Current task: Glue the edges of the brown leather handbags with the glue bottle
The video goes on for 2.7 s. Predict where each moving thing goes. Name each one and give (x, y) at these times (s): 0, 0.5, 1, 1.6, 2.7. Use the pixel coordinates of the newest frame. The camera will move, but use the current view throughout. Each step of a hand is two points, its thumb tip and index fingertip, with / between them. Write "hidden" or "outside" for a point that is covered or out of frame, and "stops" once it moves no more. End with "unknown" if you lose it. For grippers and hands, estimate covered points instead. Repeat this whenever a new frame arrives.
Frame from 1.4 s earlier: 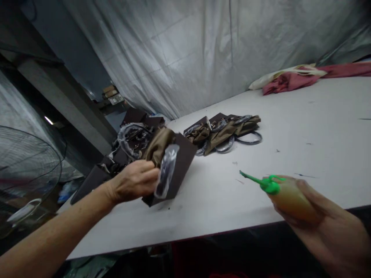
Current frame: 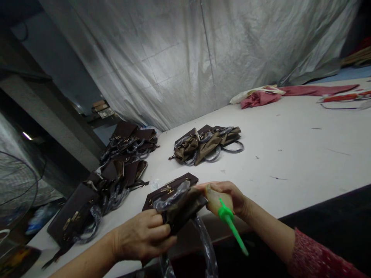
glue bottle with green nozzle: (219, 203) (224, 226) (198, 216) (199, 196) (194, 208)
brown leather handbag: (175, 205) (170, 213) (180, 224) (180, 219) (170, 222)
left hand: (166, 235)/(176, 237) (151, 238)/(164, 193) (181, 221)/(162, 194) (201, 247)/(202, 234) unknown
right hand: (211, 186)/(197, 189) (217, 203)/(192, 199) (195, 194)/(176, 188) (196, 178)/(180, 177) (190, 188)/(175, 187)

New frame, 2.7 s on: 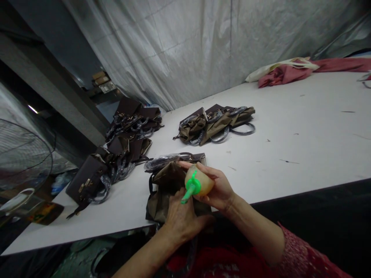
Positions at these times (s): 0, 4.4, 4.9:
glue bottle with green nozzle: (198, 181) (265, 191) (279, 189)
brown leather handbag: (174, 192) (173, 171) (173, 169)
right hand: (196, 163)/(180, 162) (260, 178)/(245, 174) (276, 176)/(261, 172)

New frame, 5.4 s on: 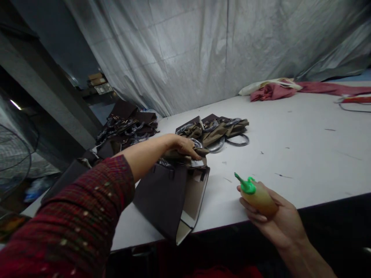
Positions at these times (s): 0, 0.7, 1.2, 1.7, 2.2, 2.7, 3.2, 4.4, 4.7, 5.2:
glue bottle with green nozzle: (258, 198) (245, 193) (235, 196) (235, 193) (238, 191) (237, 191) (238, 191) (238, 214) (238, 218) (241, 239)
brown leather handbag: (173, 195) (169, 211) (170, 213) (169, 216) (169, 217) (169, 216) stops
left hand: (201, 165)/(193, 163) (201, 179)/(191, 179) (201, 178)/(192, 179) (200, 176)/(192, 179) (199, 173)/(191, 178) (199, 173)/(191, 178) (199, 173)/(192, 177) (198, 172)/(191, 176) stops
right hand: (257, 186)/(249, 186) (246, 185)/(245, 186) (234, 188)/(235, 191) (235, 187)/(236, 189) (237, 185)/(238, 187) (237, 185)/(237, 187) (237, 184)/(238, 187) (242, 218)/(235, 214) (242, 224)/(236, 216) (245, 236)/(238, 231)

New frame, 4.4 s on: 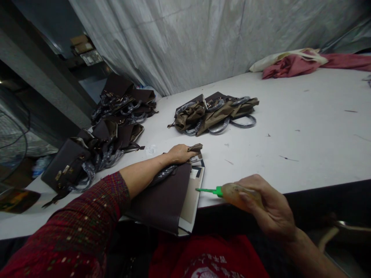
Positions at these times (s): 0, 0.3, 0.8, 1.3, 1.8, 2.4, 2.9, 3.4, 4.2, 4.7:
glue bottle with green nozzle: (239, 195) (239, 199) (240, 219) (239, 222) (237, 212) (236, 180) (235, 175) (235, 172) (234, 180) (233, 187)
brown leather handbag: (166, 193) (166, 191) (166, 192) (166, 191) (160, 188) (174, 170) (172, 167) (172, 166) (173, 169) (169, 176)
left hand: (198, 154)/(190, 158) (198, 152)/(189, 157) (198, 151)/(189, 156) (197, 151)/(188, 156) (184, 136)/(176, 145) (189, 147)/(178, 156) (185, 143)/(178, 150) (185, 142)/(180, 148) (185, 145)/(177, 154) (182, 157)/(172, 168)
right hand: (242, 199)/(236, 196) (243, 204)/(237, 198) (244, 216)/(238, 211) (242, 217)/(236, 215) (237, 208)/(233, 207) (236, 179)/(234, 176) (235, 169)/(236, 170) (234, 169)/(234, 170) (234, 173)/(233, 174) (233, 178)/(232, 181)

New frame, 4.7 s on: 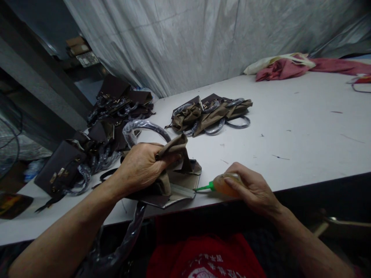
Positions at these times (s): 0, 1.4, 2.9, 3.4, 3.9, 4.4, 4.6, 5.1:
glue bottle with green nozzle: (227, 185) (228, 191) (227, 190) (225, 195) (222, 197) (224, 228) (222, 232) (221, 235)
brown leather handbag: (165, 176) (164, 196) (163, 195) (161, 194) (162, 193) (164, 190) stops
left hand: (177, 156)/(168, 168) (159, 195)/(161, 201) (157, 203)/(156, 202) (161, 200)/(158, 207) (161, 199)/(158, 207) (163, 195)/(162, 203) (165, 194)/(165, 199) (166, 194)/(165, 200)
right hand: (227, 176)/(227, 179) (227, 188)/(224, 187) (228, 183)/(227, 186) (227, 194)/(224, 197) (224, 194)/(222, 197) (225, 219)/(218, 218) (225, 224)/(216, 218) (227, 238)/(217, 230)

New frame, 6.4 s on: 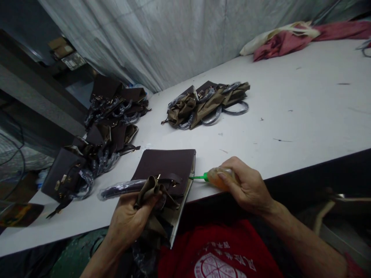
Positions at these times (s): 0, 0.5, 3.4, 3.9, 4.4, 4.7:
glue bottle with green nozzle: (221, 178) (223, 173) hidden hidden (218, 176) (185, 168)
brown leather handbag: (162, 185) (163, 186) (162, 104) stops
brown leather handbag: (124, 137) (124, 137) (112, 137) (121, 139) (138, 152) (159, 157)
left hand: (159, 192)/(159, 198) (158, 192)/(158, 202) (128, 145)/(123, 142) (120, 142)/(117, 139) (126, 128)/(136, 129) (152, 125)/(163, 130)

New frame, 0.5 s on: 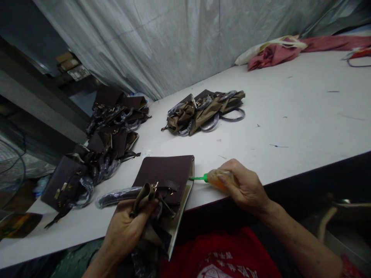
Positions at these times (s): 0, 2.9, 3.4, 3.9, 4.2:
glue bottle with green nozzle: (220, 180) hidden hidden (214, 183) (184, 175)
brown leather handbag: (162, 193) (162, 113) stops
brown leather handbag: (125, 144) (112, 145) (122, 147) (138, 160) (158, 165)
left hand: (157, 199)/(157, 210) (128, 152)/(123, 150) (120, 149)/(118, 147) (127, 137)/(136, 138) (151, 135)/(162, 138)

